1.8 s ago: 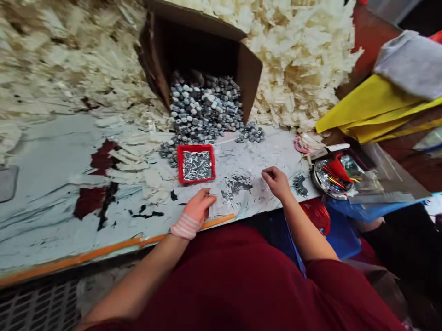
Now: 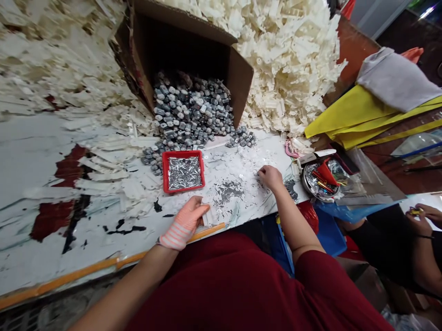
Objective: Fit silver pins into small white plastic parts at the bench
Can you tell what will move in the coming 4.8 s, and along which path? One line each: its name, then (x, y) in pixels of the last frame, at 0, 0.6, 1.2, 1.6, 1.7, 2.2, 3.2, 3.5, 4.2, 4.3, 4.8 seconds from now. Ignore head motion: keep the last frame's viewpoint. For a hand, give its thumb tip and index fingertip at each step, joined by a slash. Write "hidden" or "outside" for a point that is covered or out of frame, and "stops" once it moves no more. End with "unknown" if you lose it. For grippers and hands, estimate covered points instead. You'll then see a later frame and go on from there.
white plastic housing: (207, 215) (210, 213) (201, 214) (197, 216) (199, 211) (195, 201) (200, 204) (203, 209) (197, 208) (199, 211) (193, 210)
white plastic cover piece: hidden hidden hidden hidden hidden hidden hidden hidden (218, 197) (208, 213) (199, 213)
small grey metal block: hidden hidden hidden hidden (224, 141) (205, 195) (207, 200) (211, 204) (203, 205) hidden hidden
left hand: (210, 205)/(207, 203) (213, 204)/(208, 201) (203, 205)/(199, 204) (202, 203)/(198, 202) (202, 200)/(198, 198) (203, 199)/(195, 196) (205, 196)/(202, 193) (207, 202)/(204, 200) (197, 200)/(197, 196) (201, 202)/(199, 199) (196, 210)/(197, 205)
right hand: (259, 172)/(259, 174) (212, 198)/(214, 199) (235, 167)/(237, 168) (225, 145)/(222, 145) (224, 146)/(221, 146) (202, 201)/(201, 197) (250, 133)/(252, 133) (244, 141)/(242, 139) (219, 183)/(221, 177) (209, 202)/(211, 196) (197, 206)/(202, 198)

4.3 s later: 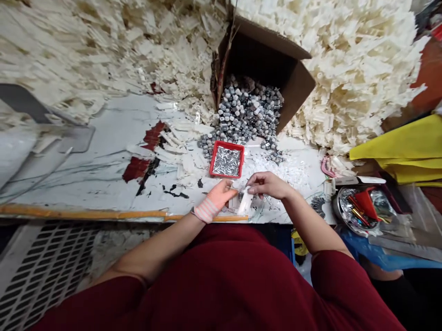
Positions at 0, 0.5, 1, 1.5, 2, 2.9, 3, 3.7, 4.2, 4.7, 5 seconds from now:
white plastic housing: (235, 198) (231, 195) (231, 192) (229, 190) (225, 185) (221, 185) (222, 185) (223, 187) (232, 192) (227, 184) (226, 187)
white plastic cover piece: (245, 201) (236, 199) (235, 190) (231, 187) (226, 181) (234, 182) (231, 183) (229, 189) (234, 189) (228, 181) (231, 184)
left hand: (239, 190)/(236, 187) (234, 195)/(234, 192) (238, 198)/(236, 188) (236, 199)/(228, 183) (232, 185)/(223, 176) (226, 185)/(224, 180) (227, 185)/(224, 180) (227, 187)/(227, 180) (239, 199)/(235, 188) (233, 184)/(228, 180) (226, 182)/(229, 177)
right hand: (249, 192)/(249, 187) (236, 192)/(240, 187) (235, 189)/(236, 193) (227, 197)/(237, 193) (226, 195)/(233, 182) (239, 184)/(240, 186) (236, 186)/(238, 188) (232, 191)/(238, 191) (233, 193)/(238, 194) (232, 191)/(238, 181) (234, 188)/(240, 186)

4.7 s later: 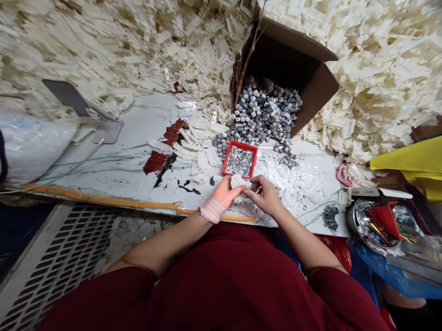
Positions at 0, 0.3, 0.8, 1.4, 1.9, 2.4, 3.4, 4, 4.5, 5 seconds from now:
white plastic housing: (238, 185) (238, 188) (239, 190) (239, 187) (242, 187) (236, 191) (196, 207) hidden hidden hidden
white plastic cover piece: (240, 181) (243, 185) (242, 187) (240, 184) (243, 185) (236, 188) (199, 205) hidden hidden hidden
white plastic housing: hidden hidden hidden hidden hidden hidden hidden hidden (205, 198) (246, 204)
left hand: (245, 185)/(240, 180) (238, 182)/(241, 178) (246, 196)/(241, 180) (245, 191)/(240, 180) (244, 189)/(244, 181) (241, 194)/(239, 191) (189, 219)/(199, 204) unknown
right hand: (243, 192)/(249, 183) (245, 189)/(251, 188) (252, 184)/(253, 192) (241, 202)/(250, 194) (238, 201)/(249, 188) (231, 204)/(239, 195) (221, 214)/(222, 197) (279, 191)/(279, 191) (266, 191)/(261, 188) (255, 189)/(254, 191)

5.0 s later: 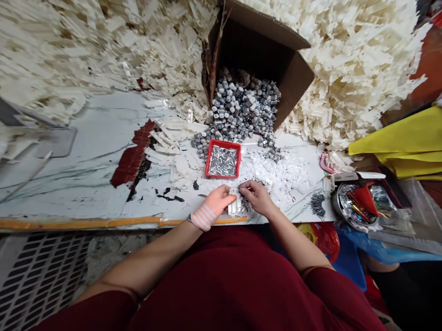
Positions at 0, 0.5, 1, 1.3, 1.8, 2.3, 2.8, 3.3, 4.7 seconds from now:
white plastic housing: (235, 204) (234, 206) (225, 209) (231, 204) (232, 203) (225, 204) (227, 205) (233, 203) (233, 209)
left hand: (238, 196)/(234, 194) (236, 200)/(231, 199) (231, 201)/(226, 199) (235, 198)/(229, 196) (237, 197)/(230, 195) (231, 197)/(225, 195) (230, 197)/(225, 195) (235, 197)/(229, 195) (238, 202)/(232, 199)
right hand: (242, 188)/(242, 189) (237, 193)/(236, 195) (241, 185)/(242, 186) (237, 192)/(238, 195) (243, 186)/(242, 189) (258, 185)/(257, 185) (256, 187)/(251, 184) (238, 191)/(238, 193) (251, 192)/(251, 193)

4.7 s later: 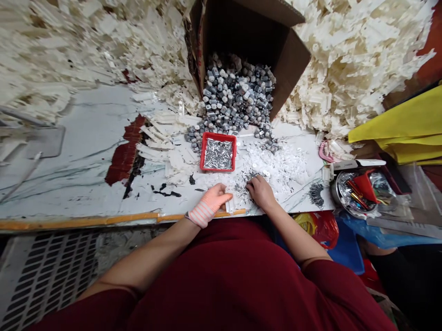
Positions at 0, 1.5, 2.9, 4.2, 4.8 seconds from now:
right hand: (248, 184)/(248, 185) (251, 182)/(251, 182) (236, 178)/(235, 179) (233, 192)/(240, 191) (253, 132)/(251, 129)

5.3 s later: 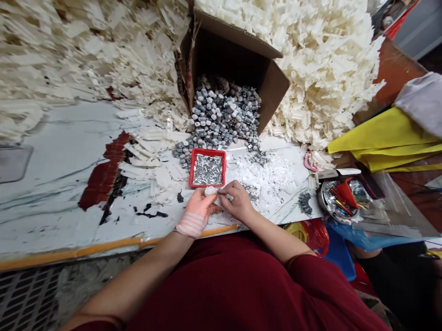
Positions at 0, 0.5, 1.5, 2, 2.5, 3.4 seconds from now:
white plastic housing: (213, 196) (211, 210) (210, 195) (209, 196) (214, 204) (213, 200)
small grey metal block: (222, 194) (219, 206) hidden hidden hidden hidden
left hand: (220, 193)/(213, 189) (215, 199)/(216, 202) (213, 197)/(207, 194) (208, 199)/(206, 195) (219, 207)/(217, 196) (212, 203)/(212, 195)
right hand: (220, 197)/(216, 195) (265, 148)/(262, 150) (214, 203)/(212, 192) (211, 205)/(212, 193) (215, 200)/(221, 200) (209, 218)/(217, 199)

